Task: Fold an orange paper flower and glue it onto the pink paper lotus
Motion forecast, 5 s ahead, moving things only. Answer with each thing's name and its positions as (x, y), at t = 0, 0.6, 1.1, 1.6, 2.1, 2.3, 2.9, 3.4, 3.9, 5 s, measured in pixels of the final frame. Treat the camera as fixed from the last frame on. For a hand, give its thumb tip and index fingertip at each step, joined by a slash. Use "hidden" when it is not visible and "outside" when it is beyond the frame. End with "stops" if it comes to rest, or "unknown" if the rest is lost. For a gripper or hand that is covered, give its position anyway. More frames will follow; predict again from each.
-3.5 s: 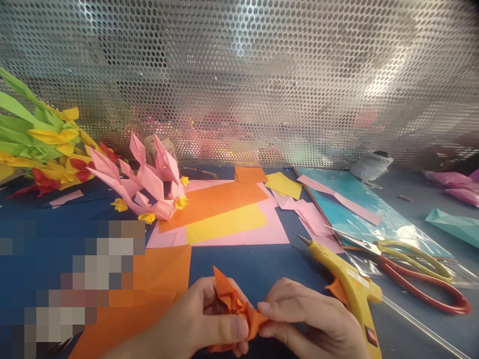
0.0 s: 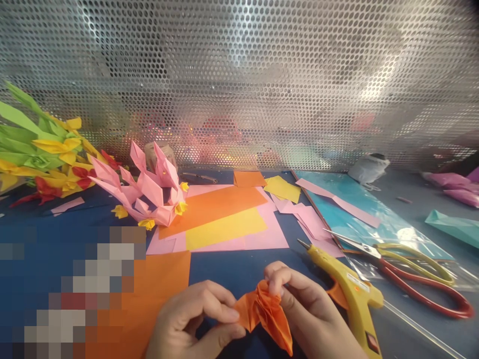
orange paper flower: (263, 311) (263, 310) (264, 312) (264, 313) (261, 309) (261, 309) (260, 309) (258, 311) (259, 305) (252, 297)
right hand: (272, 282)/(272, 301) (274, 284)/(270, 304) (278, 284)/(273, 308) (277, 284)/(270, 311) (278, 284)/(271, 308) (279, 284)/(271, 308) (279, 286)/(269, 310) (277, 290)/(266, 313) (279, 304)/(272, 269) (262, 302)/(265, 293)

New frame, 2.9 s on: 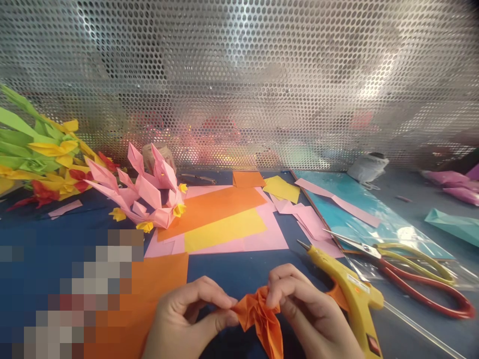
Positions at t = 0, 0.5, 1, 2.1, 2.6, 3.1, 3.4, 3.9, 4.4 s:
orange paper flower: (259, 314) (256, 316) (257, 310) (250, 301) (260, 324) (286, 344) (304, 315) (273, 346) outside
pink paper lotus: (144, 192) (144, 192) (144, 192) (144, 192) (144, 192) (144, 191) (153, 192) (236, 215) (239, 210)
yellow glue gun: (351, 291) (351, 291) (351, 291) (351, 291) (351, 291) (351, 291) (351, 291) (351, 291) (361, 296)
left hand: (237, 320)/(230, 319) (232, 304)/(228, 315) (233, 299)/(213, 309) (255, 321)/(242, 295) (255, 327)/(243, 292) (144, 199)/(144, 175) (175, 178)/(166, 184) (268, 225)/(259, 220) (272, 311)/(278, 307)
right hand: (278, 290)/(269, 314) (276, 293)/(265, 317) (278, 308)/(271, 272) (262, 305)/(264, 297) (262, 319)/(254, 309) (278, 310)/(260, 303) (294, 290)/(277, 278) outside (348, 318)/(387, 351)

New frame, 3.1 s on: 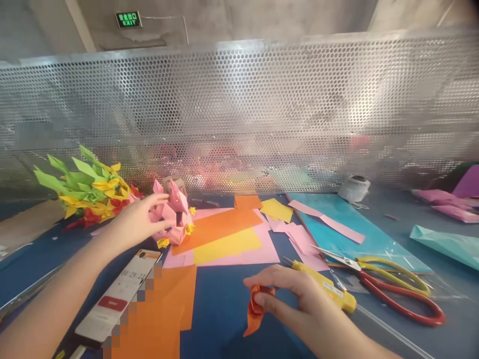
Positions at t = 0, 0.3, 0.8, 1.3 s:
orange paper flower: (257, 307) (268, 290) (252, 315) (267, 328)
pink paper lotus: (169, 214) (176, 215) (232, 231) (233, 226)
yellow glue gun: (328, 287) (328, 287) (328, 287) (332, 298)
left hand: (171, 220)/(170, 203) (191, 205)/(184, 209) (254, 238)/(249, 235) (252, 293)/(258, 293)
right hand: (256, 293)/(246, 291) (267, 280)/(256, 272) (269, 338)/(249, 346) (326, 319)/(357, 347)

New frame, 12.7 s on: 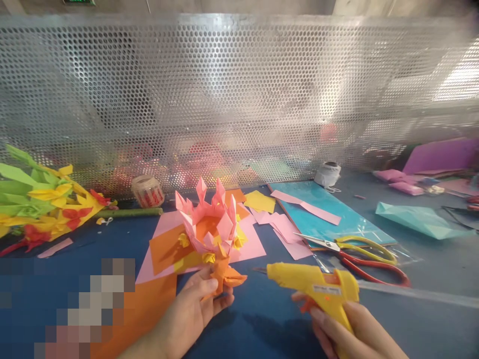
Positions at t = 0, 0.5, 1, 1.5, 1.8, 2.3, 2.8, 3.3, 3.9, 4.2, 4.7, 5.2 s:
orange paper flower: (224, 275) (231, 282) (234, 284) (248, 330) (248, 330) (262, 259) (229, 261) stops
yellow glue gun: hidden (329, 274) (321, 282) stops
left hand: (220, 277)/(222, 269) (226, 284)/(226, 272) (228, 293)/(230, 277) (232, 341)/(250, 307) (229, 333)/(249, 293) (205, 244)/(202, 220) (233, 227)/(222, 231) (239, 238)/(229, 240) (242, 238)/(234, 237) stops

